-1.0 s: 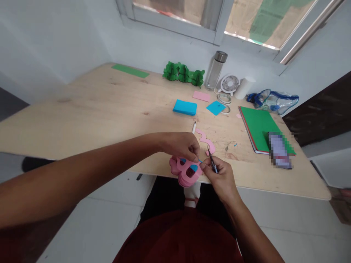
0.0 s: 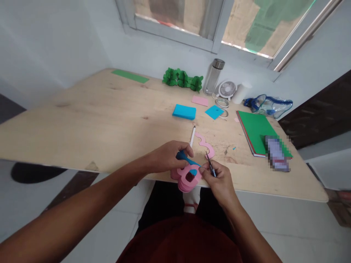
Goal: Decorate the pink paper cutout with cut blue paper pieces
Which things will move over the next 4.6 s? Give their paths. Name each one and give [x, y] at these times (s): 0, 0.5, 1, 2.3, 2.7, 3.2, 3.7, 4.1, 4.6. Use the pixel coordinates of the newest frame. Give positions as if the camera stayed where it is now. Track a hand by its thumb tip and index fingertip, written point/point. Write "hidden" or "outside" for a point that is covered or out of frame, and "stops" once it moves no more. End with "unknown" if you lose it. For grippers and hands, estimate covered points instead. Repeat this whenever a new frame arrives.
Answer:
small dark-handled scissors: [211, 166] [209, 165] [209, 165] [207, 166] [210, 174] [204, 175] [203, 173] stops
left hand: [188, 165]/[191, 160] [189, 165]/[186, 168] [190, 164]/[188, 168] [188, 165]/[187, 169] [189, 162]/[188, 164] stops
right hand: [200, 169]/[203, 176] [199, 169]/[201, 174] [200, 169]/[202, 174] [197, 170]/[200, 174] [209, 179]/[205, 181] [203, 179]/[200, 184] [202, 175]/[201, 185] [203, 173]/[204, 186] [204, 172]/[208, 191]

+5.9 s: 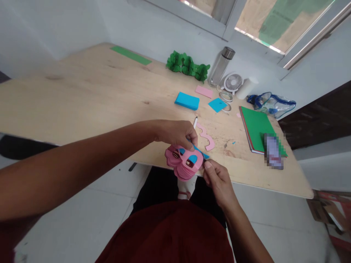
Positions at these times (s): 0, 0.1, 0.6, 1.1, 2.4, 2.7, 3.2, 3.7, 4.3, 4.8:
right hand: [206, 163]/[209, 180] [206, 163]/[208, 179] [205, 164]/[205, 177] [205, 164]/[206, 175] [204, 162]/[207, 174] [206, 160]/[204, 172] [206, 159]/[204, 172] [207, 159]/[204, 173] [206, 161]/[205, 172] [206, 162]/[213, 174]

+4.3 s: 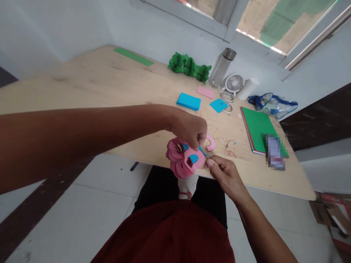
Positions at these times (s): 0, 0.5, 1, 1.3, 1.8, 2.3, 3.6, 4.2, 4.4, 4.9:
small dark-handled scissors: [208, 158] [208, 159] [209, 159] [214, 162] [216, 154] [214, 154] [212, 153] [210, 154] [210, 153] [208, 164]
left hand: [195, 148]/[194, 154] [196, 149]/[195, 154] [196, 149]/[194, 152] [195, 148]/[195, 152] [198, 149]/[197, 152] [197, 154]/[199, 159] [194, 151]/[198, 145] [194, 150]/[191, 148] stops
right hand: [207, 160]/[206, 172] [208, 162]/[214, 174] [208, 161]/[213, 172] [213, 166]/[217, 174] [204, 156]/[206, 161] [203, 158]/[206, 163] [203, 156]/[205, 161] [201, 156]/[202, 161] [200, 155]/[202, 160] [209, 168]/[205, 173]

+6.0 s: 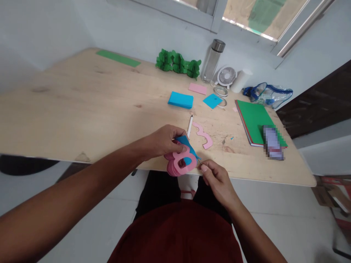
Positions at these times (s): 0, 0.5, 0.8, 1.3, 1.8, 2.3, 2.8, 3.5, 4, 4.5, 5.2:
left hand: [186, 151]/[185, 149] [186, 152]/[188, 151] [187, 151]/[186, 153] [189, 151]/[189, 153] [190, 151]/[190, 152] [190, 151]/[189, 152] [190, 152]/[189, 151] [192, 153]/[188, 151] [192, 154]/[189, 153] stops

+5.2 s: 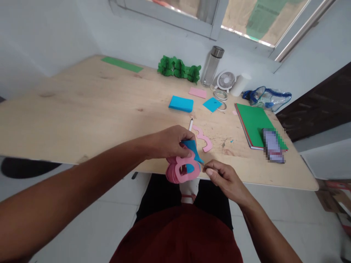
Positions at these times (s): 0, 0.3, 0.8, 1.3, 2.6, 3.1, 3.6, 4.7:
pink paper cutout with folded blue paper: [185, 164] [187, 169] [186, 174] [183, 178] [185, 180] [185, 182] [187, 181] [189, 182]
small dark-handled scissors: [205, 167] [206, 168] [208, 173] [208, 171] [209, 173] [209, 175] [210, 175] [212, 175]
left hand: [191, 157]/[190, 156] [194, 160]/[192, 157] [192, 165]/[190, 162] [190, 169]/[189, 168] [193, 171]/[194, 169] [192, 174]/[196, 174] [194, 171]/[197, 172] [198, 176]/[202, 174]
right hand: [207, 170]/[206, 177] [207, 172]/[205, 179] [208, 178]/[207, 182] [210, 176]/[215, 182] [208, 178]/[218, 182] [207, 181]/[213, 185] [208, 181]/[212, 185] [211, 184]/[214, 187]

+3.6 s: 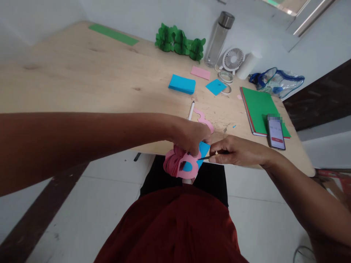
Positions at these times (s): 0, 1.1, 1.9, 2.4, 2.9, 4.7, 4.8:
left hand: [195, 152]/[198, 152] [198, 157]/[203, 155] [199, 157]/[203, 153] stops
right hand: [209, 162]/[212, 167] [212, 165]/[214, 168] [212, 166]/[213, 167] [212, 165]/[213, 166] [213, 165]/[215, 166] [214, 168]/[214, 168] [214, 168]/[213, 168]

